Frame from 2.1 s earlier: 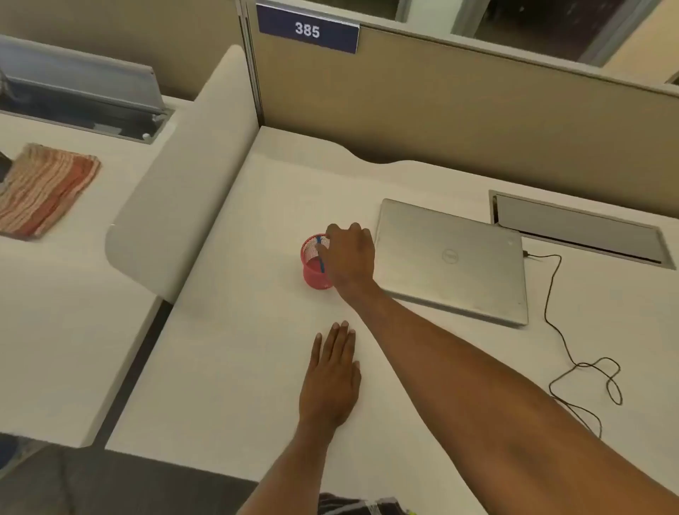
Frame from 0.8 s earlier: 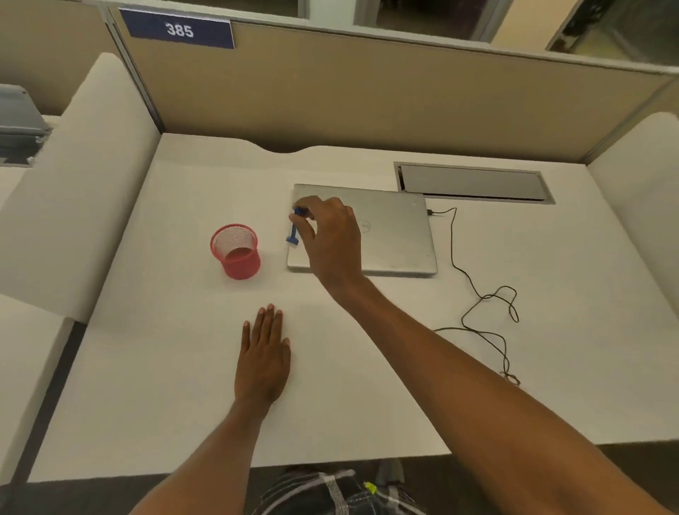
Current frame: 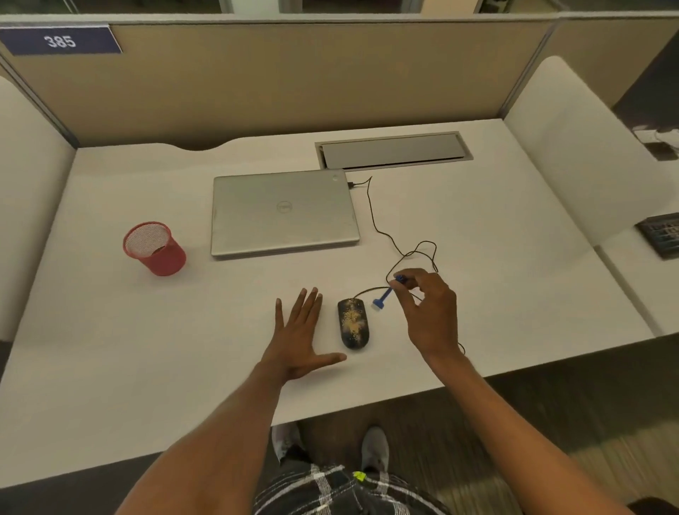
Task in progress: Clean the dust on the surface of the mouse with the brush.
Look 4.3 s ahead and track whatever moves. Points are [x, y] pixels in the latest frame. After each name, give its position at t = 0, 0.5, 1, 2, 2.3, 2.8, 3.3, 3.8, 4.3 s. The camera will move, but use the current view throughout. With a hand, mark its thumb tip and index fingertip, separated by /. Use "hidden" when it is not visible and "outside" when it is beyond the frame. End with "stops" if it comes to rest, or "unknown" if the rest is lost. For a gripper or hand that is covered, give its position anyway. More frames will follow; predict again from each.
small blue brush: [387, 293] [418, 333] [430, 342] [428, 367] [413, 401] [399, 466] [446, 479] [438, 492] [440, 506]
black wired mouse: [353, 323] [353, 323] [355, 323] [372, 360] [374, 389] [371, 435] [388, 449] [396, 458] [401, 468]
left hand: [343, 353]/[318, 295] [365, 355]/[340, 289] [365, 353]/[343, 293] [386, 392]/[358, 328] [388, 425]/[362, 351] [385, 481]/[363, 391] [408, 499]/[374, 399] [414, 506]/[381, 409] outside/[386, 417]
right hand: [393, 284]/[397, 276] [424, 327]/[426, 316] [437, 339]/[438, 327] [435, 369]/[435, 358] [421, 404]/[419, 393] [414, 459]/[415, 452] [464, 473]/[465, 463] [454, 486]/[453, 471] [450, 508]/[444, 494]

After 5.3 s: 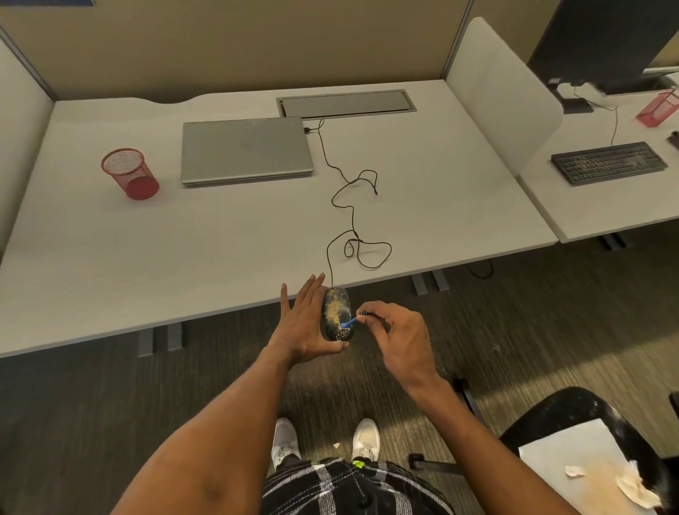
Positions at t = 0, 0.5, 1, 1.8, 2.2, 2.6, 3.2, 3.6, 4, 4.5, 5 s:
small blue brush: [354, 320] [363, 314] [364, 319] [361, 321] [366, 325] [367, 324] [361, 315] [366, 307] [361, 304] [370, 301] [342, 319]
right hand: [362, 318]/[359, 307] [373, 316]/[371, 307] [373, 323]/[371, 314] [375, 321]/[374, 315] [377, 322]/[377, 316] [377, 323]/[377, 316] [373, 317]/[374, 309] [378, 307]/[379, 299] [376, 299]/[376, 295] [385, 296]/[385, 291] [348, 328]/[350, 316]

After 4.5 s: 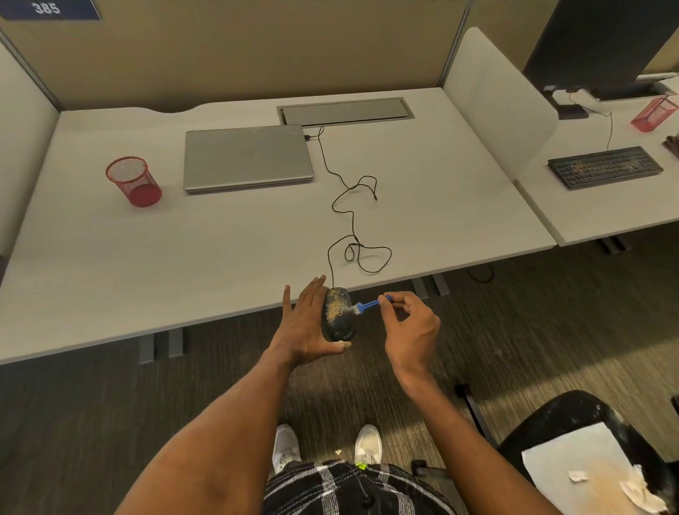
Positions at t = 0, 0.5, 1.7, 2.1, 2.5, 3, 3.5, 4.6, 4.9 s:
small blue brush: [370, 304] [344, 322] [347, 313] [350, 315] [363, 311] [360, 304] [367, 310] [375, 310] [350, 322]
black wired mouse: [338, 314] [336, 313] [336, 327] [334, 334] [335, 342] stops
left hand: [354, 343]/[327, 283] [351, 342]/[325, 283] [349, 357]/[323, 294] [347, 364]/[323, 302] [348, 373]/[325, 310] [348, 374]/[327, 309] [347, 373]/[326, 309] stops
right hand: [385, 299]/[386, 294] [349, 330]/[351, 320] [353, 317]/[355, 308] [361, 308]/[362, 305] [378, 300]/[380, 299] [382, 294]/[383, 295] [388, 301]/[388, 300] [394, 302]/[396, 301] [364, 311]/[367, 312]

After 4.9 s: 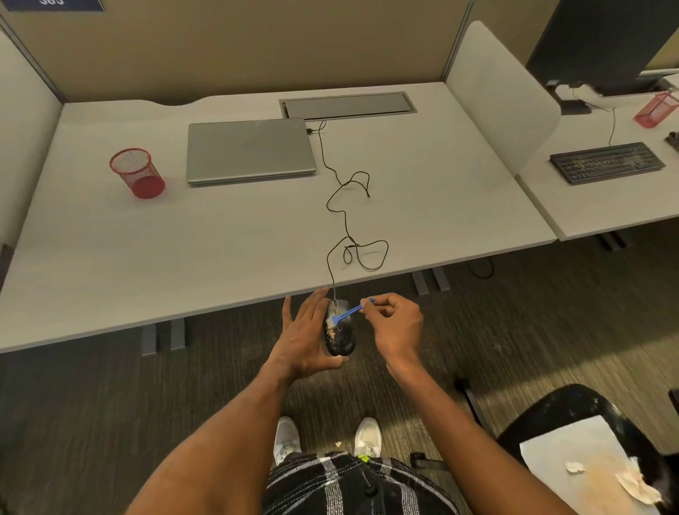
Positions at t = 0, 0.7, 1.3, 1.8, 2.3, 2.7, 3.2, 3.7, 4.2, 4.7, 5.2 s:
small blue brush: [351, 311] [360, 304] [375, 306] [375, 297] [361, 319] [358, 328] [356, 331] [355, 326] [339, 317] [342, 314] [348, 329]
black wired mouse: [339, 328] [339, 323] [339, 321] [338, 318] stops
left hand: [350, 357]/[330, 295] [350, 352]/[329, 290] [351, 350]/[329, 287] [349, 347]/[326, 285] [349, 345]/[325, 283] stops
right hand: [366, 301]/[368, 302] [375, 293]/[378, 294] [398, 299]/[398, 298] [388, 299]/[387, 293] [374, 333]/[371, 322] [372, 336]/[368, 327] [368, 338]/[364, 329] [368, 338]/[365, 329] [351, 337]/[347, 326] [355, 331]/[350, 322] [363, 330]/[361, 324]

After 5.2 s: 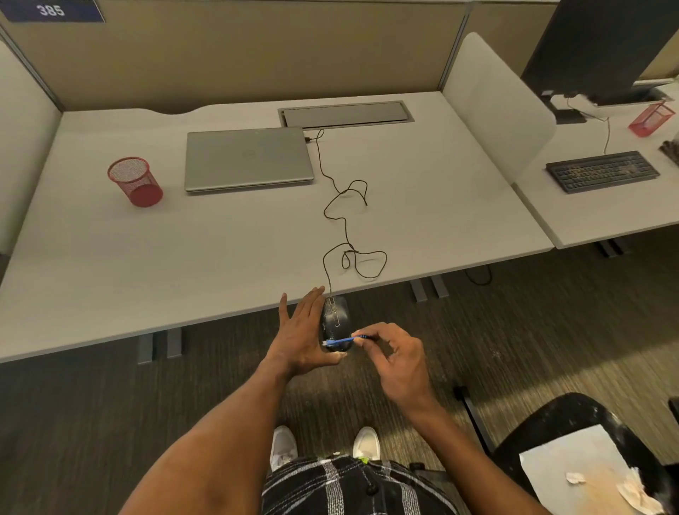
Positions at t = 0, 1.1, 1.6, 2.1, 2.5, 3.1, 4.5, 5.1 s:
small blue brush: [345, 340] [347, 344] [356, 341] [363, 332] [372, 327] [363, 318] [348, 317] [350, 323]
right hand: [360, 341]/[358, 335] [359, 342]/[359, 337] [374, 338]/[374, 334] [382, 331]/[382, 326] [389, 327]/[389, 320] [378, 322]/[378, 315] [358, 318]/[358, 313] [359, 319]/[361, 317]

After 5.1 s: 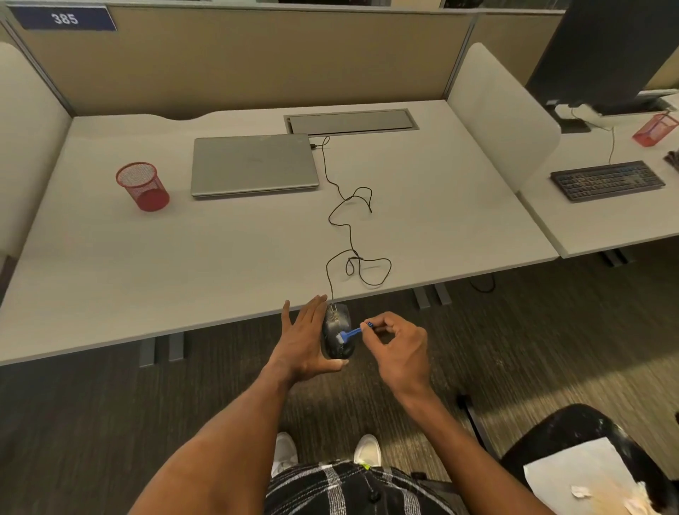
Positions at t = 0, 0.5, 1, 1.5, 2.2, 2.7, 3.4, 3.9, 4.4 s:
small blue brush: [355, 331] [355, 331] [354, 325] [356, 321] [361, 307] [363, 332] [363, 311] [351, 305] [348, 318]
right hand: [365, 327]/[366, 325] [366, 327]/[366, 323] [365, 327]/[363, 321] [367, 328]/[367, 320] [376, 315]/[374, 309] [376, 331]/[373, 327] [379, 304]/[381, 304] [366, 296]/[368, 298] [362, 305]/[364, 307]

